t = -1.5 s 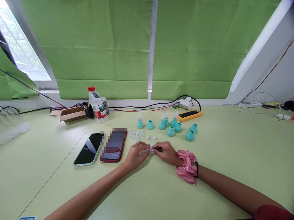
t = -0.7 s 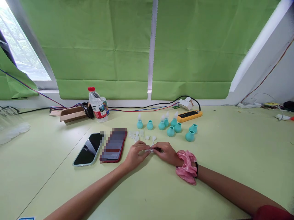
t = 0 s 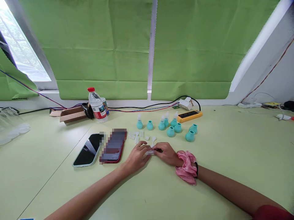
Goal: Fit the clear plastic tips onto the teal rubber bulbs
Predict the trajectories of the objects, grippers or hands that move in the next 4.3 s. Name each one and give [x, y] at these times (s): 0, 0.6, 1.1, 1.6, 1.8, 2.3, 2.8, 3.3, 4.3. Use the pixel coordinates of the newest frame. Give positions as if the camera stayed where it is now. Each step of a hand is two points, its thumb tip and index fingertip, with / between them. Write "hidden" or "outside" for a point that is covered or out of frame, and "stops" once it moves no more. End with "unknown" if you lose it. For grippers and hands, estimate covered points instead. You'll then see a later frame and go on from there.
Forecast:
teal rubber bulb: [171, 132] [171, 132] [171, 132] [171, 132] [171, 132] [169, 133] [168, 136] [157, 152] [158, 152]
clear plastic tip: [150, 153] [149, 153] [148, 151] [148, 150] [148, 151] [147, 150] [144, 141] [146, 146] [149, 149]
left hand: [149, 155]/[153, 150] [149, 154]/[152, 150] [149, 154]/[150, 150] [149, 153]/[149, 147] [149, 154]/[149, 150] [150, 152]/[149, 146] [144, 144]/[145, 138] [149, 147]/[147, 144] [150, 150]/[149, 145]
right hand: [152, 151]/[151, 152] [152, 151]/[151, 152] [153, 150]/[151, 152] [156, 147]/[152, 146] [160, 138]/[159, 132] [168, 132]/[166, 126] [164, 136]/[163, 129] [154, 154]/[154, 147] [155, 152]/[153, 149]

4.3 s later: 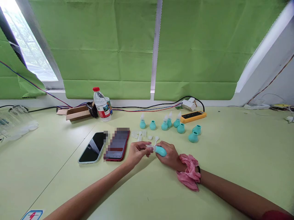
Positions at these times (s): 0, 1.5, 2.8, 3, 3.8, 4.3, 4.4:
left hand: [154, 149]/[153, 145] [148, 139]/[153, 133] [148, 145]/[147, 140] [148, 147]/[147, 141] [148, 148]/[148, 145] stops
right hand: [158, 152]/[156, 149] [158, 150]/[155, 150] [154, 152]/[154, 152] [155, 152]/[154, 152] [152, 154]/[155, 154] stops

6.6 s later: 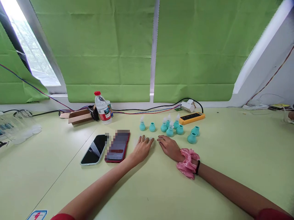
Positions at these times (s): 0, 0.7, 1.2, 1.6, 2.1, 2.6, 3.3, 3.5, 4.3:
clear plastic tip: hidden [147, 143] [146, 144] [147, 146] [149, 148] [152, 148] [149, 149] [149, 149] [152, 149]
left hand: [146, 145]/[154, 139] [150, 148]/[152, 149] [151, 149]/[152, 148] [152, 148]/[153, 148] [152, 145]/[152, 145] [152, 148]/[152, 145] [153, 149]/[154, 146] [153, 149]/[155, 146] [152, 152]/[156, 146]
right hand: [161, 142]/[157, 142] [160, 145]/[157, 142] [157, 147]/[153, 145] [157, 147]/[156, 144] [155, 154]/[153, 151] [155, 150]/[154, 148] stops

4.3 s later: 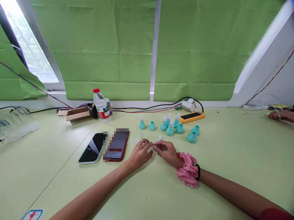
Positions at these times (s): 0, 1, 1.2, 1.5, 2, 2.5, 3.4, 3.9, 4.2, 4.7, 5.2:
teal rubber bulb: [192, 138] [192, 138] [192, 138] [192, 138] [192, 138] [194, 135] [162, 147] [160, 153] [161, 150] stops
left hand: [151, 151]/[156, 145] [153, 151]/[152, 145] [153, 151]/[153, 147] [153, 151]/[153, 145] [154, 151]/[153, 147] [153, 151]/[154, 143] [152, 148]/[152, 142] [153, 150]/[154, 140] [153, 148]/[152, 147] [155, 149]/[154, 152] [157, 149]/[153, 159]
right hand: [154, 148]/[153, 147] [154, 151]/[152, 146] [154, 151]/[152, 146] [154, 151]/[150, 147] [155, 151]/[153, 143] [190, 135]/[191, 129] [160, 148]/[157, 141] [153, 155]/[154, 152] [155, 151]/[154, 149] [157, 151]/[157, 152] [156, 153]/[158, 155]

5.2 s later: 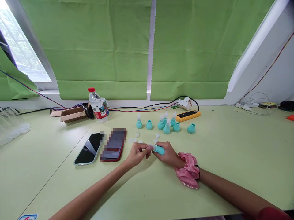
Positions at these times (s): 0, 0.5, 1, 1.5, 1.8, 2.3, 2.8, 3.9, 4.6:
teal rubber bulb: [159, 150] [159, 151] [162, 148] [161, 150] [160, 148] [160, 150] [160, 152] [163, 150] [168, 142]
clear plastic tip: [153, 147] [153, 149] [157, 140] [156, 144] [154, 144] [153, 148] [153, 148] [155, 149] [162, 138]
clear plastic cap: [133, 141] [133, 141] [138, 141] [143, 141] [146, 141] [148, 148] [149, 147] [150, 148] [159, 135]
left hand: [154, 148]/[151, 157] [155, 149]/[152, 158] [143, 145]/[140, 144] [142, 144]/[141, 142] [148, 144]/[147, 141] [149, 152]/[148, 151] [150, 148]/[149, 152] [154, 152]/[151, 157] [148, 143]/[149, 140]
right hand: [153, 152]/[155, 154] [152, 157]/[154, 157] [155, 144]/[158, 149] [153, 148]/[157, 152] [153, 150]/[154, 148] [157, 150]/[155, 148] [154, 152]/[154, 148] [154, 154]/[154, 153] [160, 141]/[162, 141]

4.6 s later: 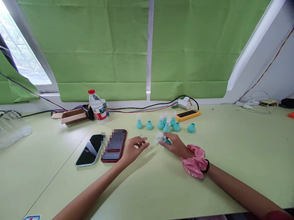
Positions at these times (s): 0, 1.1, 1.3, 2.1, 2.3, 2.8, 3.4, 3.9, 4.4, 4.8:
teal rubber bulb: [168, 142] [176, 134] stops
clear plastic tip: [162, 138] [179, 128] stops
clear plastic cap: [159, 136] [180, 124] stops
clear plastic tip: hidden [143, 142] [143, 142] [149, 147] [149, 147] [149, 150] [150, 151] stops
left hand: [148, 144]/[149, 140] [140, 143]/[145, 138] [142, 147]/[144, 135] [146, 149]/[151, 144] [146, 149]/[150, 144] [146, 151]/[151, 150] [145, 152]/[149, 155] [147, 152]/[151, 152] [150, 155]/[153, 150] [149, 154]/[152, 150]
right hand: [161, 141]/[162, 141] [166, 139]/[164, 133] [156, 152]/[151, 143] [157, 145]/[155, 141] [158, 145]/[155, 142] [156, 147]/[153, 140] [155, 147]/[155, 148] [155, 151]/[154, 152] stops

